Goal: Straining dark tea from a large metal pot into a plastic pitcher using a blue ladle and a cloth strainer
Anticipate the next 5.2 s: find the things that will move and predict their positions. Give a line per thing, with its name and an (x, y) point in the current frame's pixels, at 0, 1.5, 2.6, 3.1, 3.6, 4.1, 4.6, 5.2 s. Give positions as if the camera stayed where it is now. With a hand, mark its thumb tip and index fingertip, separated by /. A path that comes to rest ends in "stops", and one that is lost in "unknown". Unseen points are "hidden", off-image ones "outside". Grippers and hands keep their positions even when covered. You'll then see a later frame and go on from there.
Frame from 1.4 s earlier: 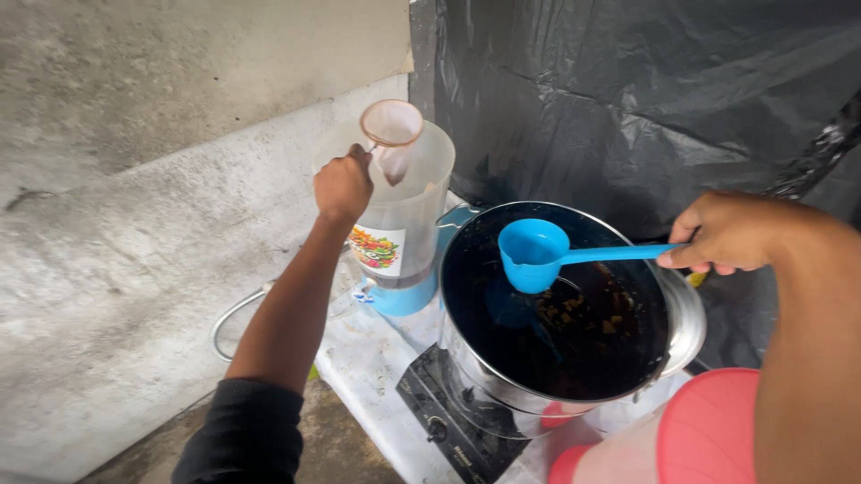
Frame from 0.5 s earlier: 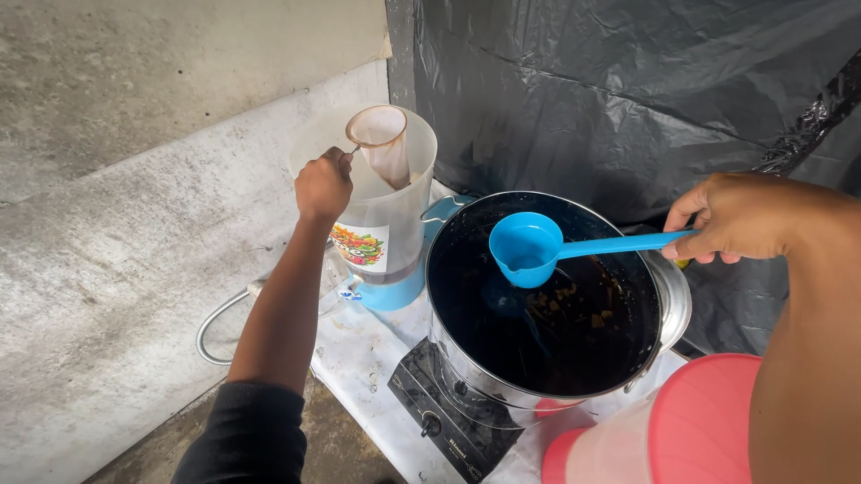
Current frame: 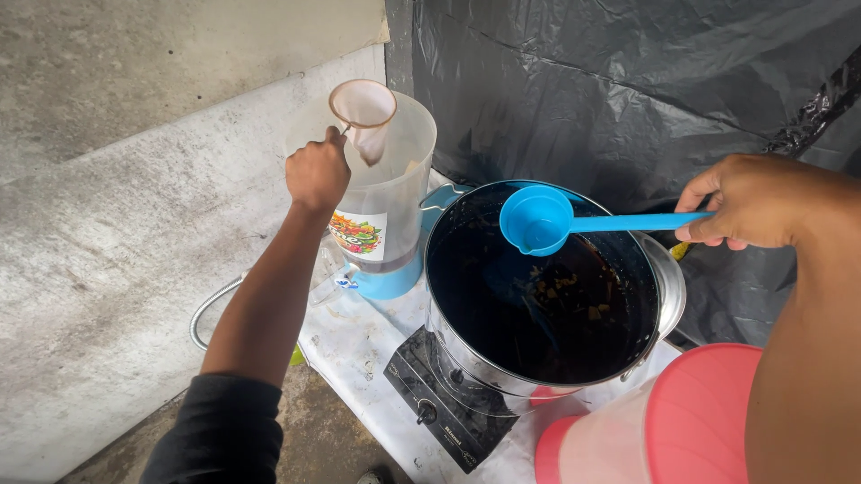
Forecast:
blue plastic ladle: (545, 222) (545, 223) (550, 232) (546, 241) (542, 242) (538, 237) (533, 219) (528, 229)
cloth strainer with wire handle: (365, 116) (354, 83) (351, 139) (351, 135) (356, 140) stops
left hand: (327, 155)/(331, 149) (318, 125)/(317, 128) (313, 163)/(319, 162) (315, 164)/(320, 162) (326, 155)/(322, 162) stops
right hand: (684, 232)/(681, 241) (684, 234)/(679, 234) (687, 242)/(666, 243) (684, 239)/(638, 243) (671, 244)/(632, 243) (693, 239)/(642, 247) (714, 237)/(644, 244) (688, 235)/(622, 226)

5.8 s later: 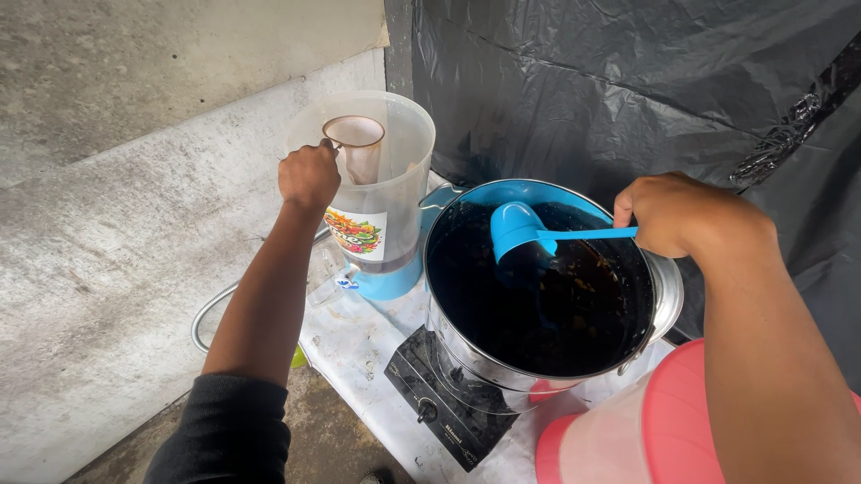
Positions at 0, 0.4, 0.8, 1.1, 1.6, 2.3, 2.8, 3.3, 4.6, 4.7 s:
blue plastic ladle: (525, 233) (532, 235) (538, 230) (523, 246) (524, 250) (517, 242) (522, 247) (518, 224) (531, 211) (532, 203)
cloth strainer with wire handle: (355, 141) (354, 141) (355, 143) (354, 143) (357, 139) (363, 131) (361, 131) (365, 97) (378, 112) (376, 110)
left hand: (325, 155)/(324, 159) (325, 157)/(323, 161) (323, 159)/(324, 159) (325, 158)/(324, 160) (327, 155)/(324, 161) (331, 155)/(328, 160) (328, 157)/(326, 164) (336, 126)/(329, 140) (344, 137)/(340, 145) (344, 137)/(339, 146)
right hand: (680, 232)/(620, 230) (675, 240)/(649, 246) (688, 236)/(649, 242) (667, 248)/(638, 257) (666, 253)/(644, 255) (675, 233)/(675, 254) (657, 236)/(678, 251) (671, 218)/(701, 226) (679, 213)/(706, 238) (686, 207)/(715, 232)

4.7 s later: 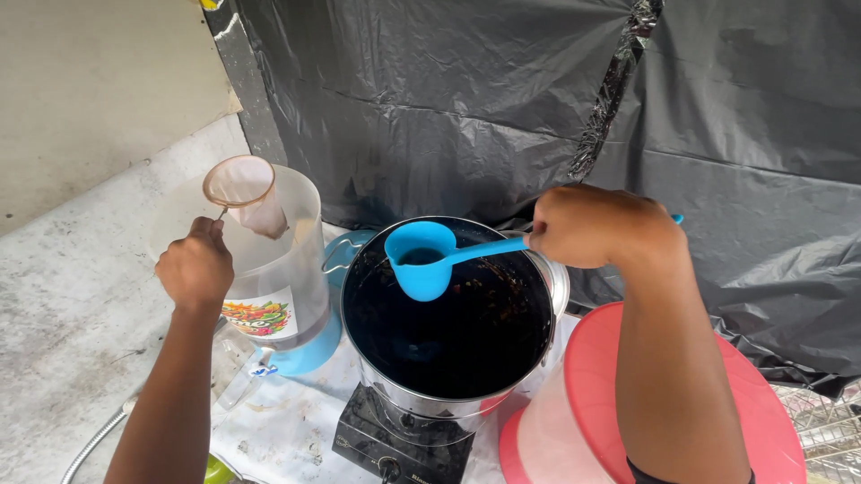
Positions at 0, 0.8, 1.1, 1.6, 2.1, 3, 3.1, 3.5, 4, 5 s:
blue plastic ladle: (428, 261) (276, 184) (231, 144) (221, 149) (226, 165) (226, 167) (224, 164) (211, 159) (239, 109) (296, 164)
cloth strainer with wire handle: (243, 191) (211, 206) (218, 221) (225, 225) (230, 223) (233, 226) (233, 226) (231, 222) (217, 191) (221, 196)
left hand: (214, 227)/(209, 237) (185, 251)/(185, 264) (197, 259)/(189, 264) (201, 262)/(196, 264) (206, 258)/(202, 262) (205, 260)/(200, 263) (204, 259)/(199, 263) (201, 254)/(195, 262) (190, 229)/(185, 237) (192, 231)/(187, 239)
right hand: (547, 235)/(573, 250) (383, 167)/(400, 163) (337, 145)/(349, 138) (315, 167)/(324, 152) (320, 185)/(326, 158) (328, 195)/(324, 160) (330, 194)/(326, 162) (336, 194)/(339, 172) (352, 194)/(361, 188) (380, 216)/(387, 225)

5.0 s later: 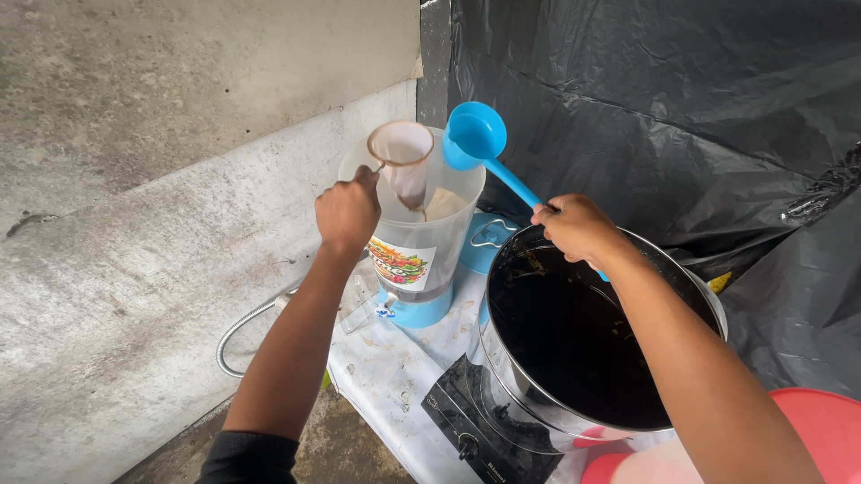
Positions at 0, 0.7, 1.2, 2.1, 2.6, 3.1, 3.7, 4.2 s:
blue plastic ladle: (476, 140) (473, 170) (465, 178) (461, 174) (464, 178) (471, 164) (473, 153) (468, 157)
cloth strainer with wire handle: (402, 155) (406, 164) (407, 164) (399, 156) (405, 154) (397, 133) (395, 133) (403, 143)
left hand: (373, 179)/(366, 185) (381, 188)/(374, 193) (384, 190)/(379, 196) (381, 178)/(376, 184) (385, 182)/(379, 186) (374, 172)/(368, 179) (365, 170)/(363, 177) (375, 180)/(371, 187)
right hand: (541, 209)/(542, 220) (556, 231)/(564, 230) (539, 237)/(548, 227) (540, 239)/(547, 226) (544, 240)/(549, 224) (551, 236)/(558, 219) (546, 226)/(555, 216) (535, 225)/(543, 222)

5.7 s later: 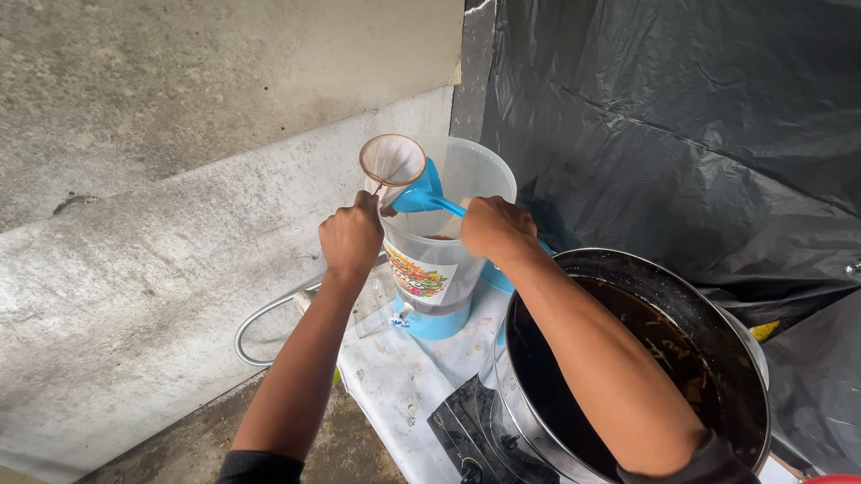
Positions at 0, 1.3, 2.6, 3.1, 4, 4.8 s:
blue plastic ladle: (422, 192) (446, 191) (421, 210) (444, 200) (416, 207) (419, 214)
cloth strainer with wire handle: (391, 167) (407, 164) (404, 175) (405, 175) (401, 176) (409, 178)
left hand: (373, 204)/(367, 210) (384, 198)/(379, 204) (383, 206)/(380, 214) (382, 205)/(379, 212) (382, 208)/(378, 217) (386, 212)/(384, 219)
right hand: (483, 224)/(484, 232) (512, 210)/(516, 221) (471, 221)/(476, 231) (501, 218)/(506, 226) (485, 219)/(491, 221) (476, 225)/(481, 226)

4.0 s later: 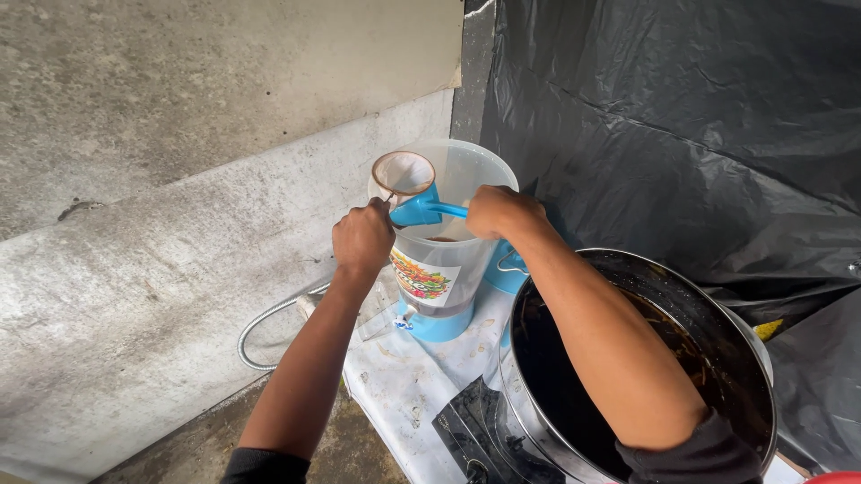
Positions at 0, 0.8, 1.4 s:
blue plastic ladle: (418, 208) (421, 216) (442, 212)

